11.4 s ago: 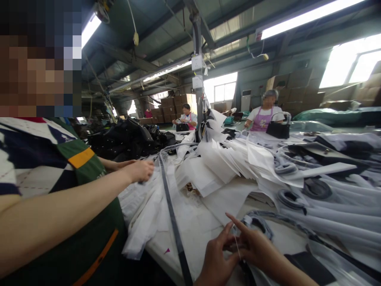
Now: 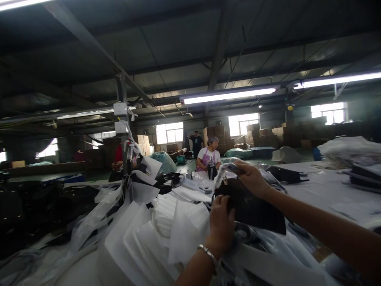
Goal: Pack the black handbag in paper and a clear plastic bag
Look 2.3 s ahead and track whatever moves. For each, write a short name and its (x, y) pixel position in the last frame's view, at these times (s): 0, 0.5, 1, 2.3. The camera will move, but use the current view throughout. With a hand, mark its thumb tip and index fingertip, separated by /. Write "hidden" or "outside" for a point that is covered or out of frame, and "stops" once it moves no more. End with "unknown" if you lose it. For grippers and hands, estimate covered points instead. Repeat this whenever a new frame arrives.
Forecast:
black handbag with wrapped handles: (249, 207) (264, 232) (266, 229) (252, 188)
left hand: (230, 209)/(231, 200) (237, 195)/(236, 203) (241, 230)/(231, 233) (198, 216)/(202, 212)
right hand: (230, 169)/(227, 170) (239, 176)/(235, 178) (243, 177)/(239, 178) (243, 120)/(240, 123)

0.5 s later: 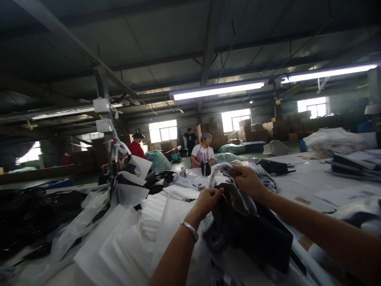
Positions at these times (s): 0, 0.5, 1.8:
black handbag with wrapped handles: (251, 226) (253, 223) (238, 183)
left hand: (226, 191)/(225, 199) (230, 226)/(220, 230) (185, 216)/(190, 210)
right hand: (227, 171)/(223, 173) (230, 172)/(227, 173) (227, 112)/(225, 115)

